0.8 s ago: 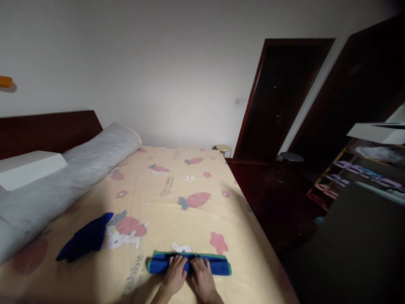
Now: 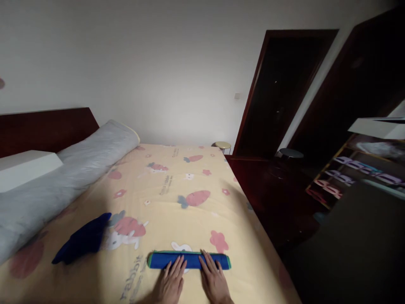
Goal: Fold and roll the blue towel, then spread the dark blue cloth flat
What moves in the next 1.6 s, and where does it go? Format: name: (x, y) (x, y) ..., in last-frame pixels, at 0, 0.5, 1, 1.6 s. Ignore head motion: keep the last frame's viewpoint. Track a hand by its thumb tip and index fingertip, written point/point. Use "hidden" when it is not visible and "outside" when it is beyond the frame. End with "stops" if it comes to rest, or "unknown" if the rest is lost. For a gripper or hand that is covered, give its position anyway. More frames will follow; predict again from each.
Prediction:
left hand: (178, 277)/(187, 262) (172, 263)/(176, 249) (161, 260)/(165, 246) (169, 268)/(173, 252)
right hand: (203, 272)/(197, 256) (196, 269)/(194, 252) (214, 268)/(211, 250) (218, 269)/(213, 252)

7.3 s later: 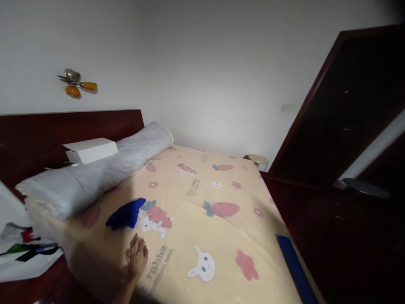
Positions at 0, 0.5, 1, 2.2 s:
dark blue cloth: (127, 215) (130, 212) (176, 243) outside
left hand: (141, 248)/(144, 243) (134, 218)/(127, 213) (173, 242)/(170, 246) (241, 279)/(240, 278)

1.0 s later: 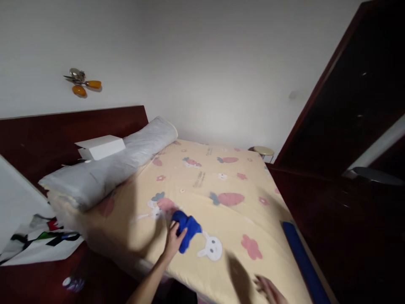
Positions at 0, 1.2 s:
dark blue cloth: (187, 229) (258, 278)
left hand: (184, 229)/(181, 232) (248, 256)/(247, 257)
right hand: (255, 270)/(253, 266) (272, 269)/(261, 236)

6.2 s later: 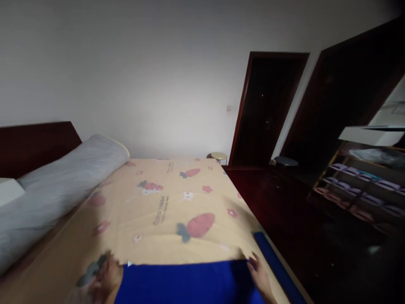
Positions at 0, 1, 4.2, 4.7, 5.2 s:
dark blue cloth: (189, 285) outside stops
left hand: (121, 263)/(125, 256) (163, 281)/(164, 263) unknown
right hand: (246, 261)/(242, 259) (217, 280)/(218, 265) outside outside outside/(221, 293)

